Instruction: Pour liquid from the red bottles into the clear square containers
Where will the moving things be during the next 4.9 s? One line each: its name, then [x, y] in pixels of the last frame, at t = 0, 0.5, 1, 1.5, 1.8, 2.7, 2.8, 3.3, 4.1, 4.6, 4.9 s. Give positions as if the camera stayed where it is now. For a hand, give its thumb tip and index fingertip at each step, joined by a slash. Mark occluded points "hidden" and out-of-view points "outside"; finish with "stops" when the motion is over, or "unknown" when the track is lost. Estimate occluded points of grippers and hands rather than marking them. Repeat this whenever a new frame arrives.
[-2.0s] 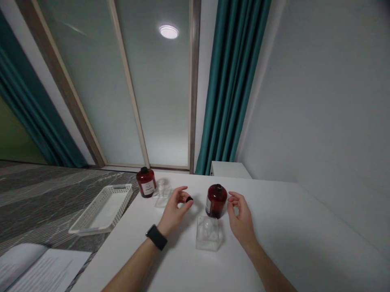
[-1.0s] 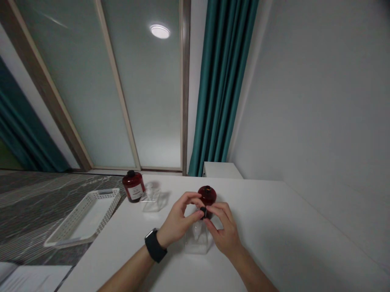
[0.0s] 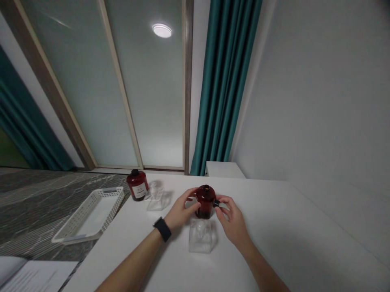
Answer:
small black bottle cap: [216, 203] [205, 213] [212, 207] [214, 204] [212, 205] [197, 189] [197, 189] [200, 192] stops
red bottle with white label: [205, 202] [193, 202] [193, 203] [193, 202] [193, 202] [194, 203] [195, 204] [199, 205] stops
left hand: [200, 204]/[201, 189] [196, 208]/[194, 188] [197, 207]/[193, 188] [197, 207]/[194, 188] [196, 207]/[193, 188] [192, 210]/[192, 188] [194, 211]/[192, 189] [195, 210]/[197, 192] [194, 206]/[197, 197] stops
right hand: [217, 207]/[218, 203] [206, 218]/[206, 211] [214, 211]/[208, 202] [216, 208]/[211, 198] [214, 208]/[211, 205] [201, 190]/[198, 187] [201, 191]/[198, 188] [204, 195]/[200, 192] [205, 198]/[203, 193] [206, 198]/[203, 189] [207, 196]/[205, 188]

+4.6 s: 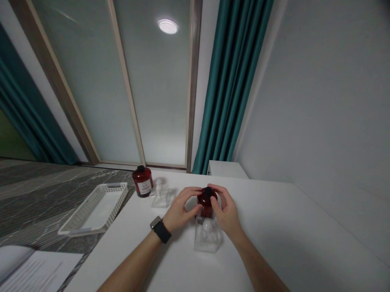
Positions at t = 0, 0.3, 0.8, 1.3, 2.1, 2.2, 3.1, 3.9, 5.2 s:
left hand: [200, 205]/[204, 195] [201, 205]/[204, 196] [201, 205]/[204, 195] [198, 197]/[204, 195] [210, 192]/[209, 191] [210, 192]/[209, 191] [211, 193]/[209, 192] [196, 200]/[197, 188] [163, 192]/[161, 181]

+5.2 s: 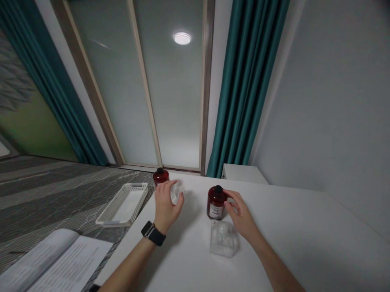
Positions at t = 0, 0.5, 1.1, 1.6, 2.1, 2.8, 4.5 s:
small black bottle cap: [218, 188] [218, 188] [218, 188] [218, 188] [218, 188] [218, 188] [197, 185]
red bottle with white label: [216, 204] [216, 204] [218, 202] [218, 202] [218, 202] [218, 202] [197, 198]
clear square glass container: [222, 239] [222, 239] [222, 239] [223, 237] [252, 231] [269, 224] [275, 226]
clear square glass container: [177, 193] [176, 195] [186, 205] [196, 216] [225, 224] [248, 214] [251, 216]
left hand: [180, 193]/[178, 182] [181, 199]/[174, 192] [185, 211]/[180, 200] [196, 226]/[192, 212] [231, 239]/[227, 222] [252, 226]/[250, 214] unknown
right hand: [226, 201]/[222, 191] [226, 202]/[222, 192] [239, 208]/[233, 204] [230, 251]/[225, 219] [254, 242]/[256, 220] [276, 234]/[275, 216] [196, 212]/[200, 190]

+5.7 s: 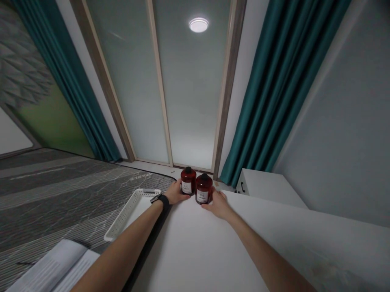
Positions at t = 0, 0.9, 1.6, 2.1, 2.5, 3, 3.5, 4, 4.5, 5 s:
small black bottle cap: [204, 177] [203, 170] stops
red bottle with white label: [204, 190] [202, 182] stops
clear square glass container: [314, 268] [314, 268] [314, 268] [314, 268] [314, 268] [314, 268] [314, 268] [314, 268] [314, 268] [306, 260]
left hand: [188, 196]/[187, 182] [188, 193]/[187, 180] [186, 193]/[185, 183] [187, 193]/[185, 183] [187, 195]/[184, 183] [187, 203]/[187, 201] [210, 218]/[212, 221] [217, 231]/[220, 234] [251, 259]/[255, 254] outside/[313, 248]
right hand: [203, 205]/[205, 188] [201, 197]/[202, 180] [203, 196]/[206, 178] [204, 196]/[207, 177] [204, 196]/[208, 177] [212, 204]/[216, 184] [223, 224]/[225, 199] [239, 233]/[229, 220] [302, 290]/[283, 275] outside

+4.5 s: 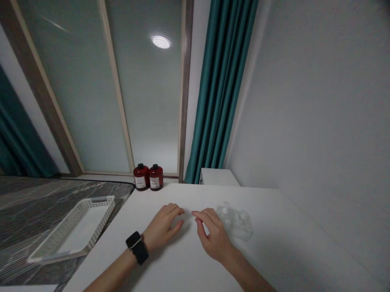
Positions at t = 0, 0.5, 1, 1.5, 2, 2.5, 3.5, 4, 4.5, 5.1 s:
clear square glass container: [241, 225] [241, 225] [240, 224] [214, 219] [180, 211] [158, 205] [151, 196] stops
clear square glass container: [224, 217] [222, 217] [221, 217] [196, 215] [162, 210] [141, 206] [137, 197] stops
left hand: [181, 221]/[185, 217] [217, 227]/[219, 203] [217, 223]/[222, 210] [191, 221]/[196, 207] [153, 219]/[160, 202] [128, 217]/[132, 203] [124, 207]/[128, 202] [125, 206]/[130, 200] [124, 206]/[132, 198] [126, 205]/[133, 196]
right hand: [199, 221]/[189, 216] [246, 224]/[247, 209] [245, 232]/[244, 216] [219, 227]/[217, 213] [184, 219]/[180, 205] [159, 212]/[159, 198] [151, 203]/[151, 191] stops

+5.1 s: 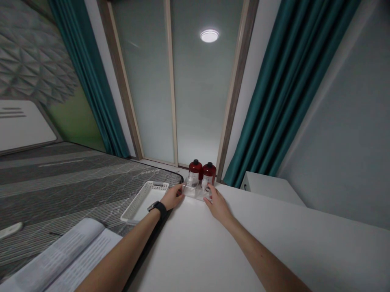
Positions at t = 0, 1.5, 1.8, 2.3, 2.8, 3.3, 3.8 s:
left hand: [183, 196]/[187, 188] [190, 194]/[194, 193] [224, 208]/[229, 208] [258, 229]/[263, 231] [252, 236]/[260, 236] stops
right hand: [206, 198]/[206, 185] [223, 209]/[220, 191] [244, 218]/[238, 200] [275, 235]/[267, 220] [274, 240]/[266, 228] [271, 238]/[264, 230] [270, 238]/[262, 230]

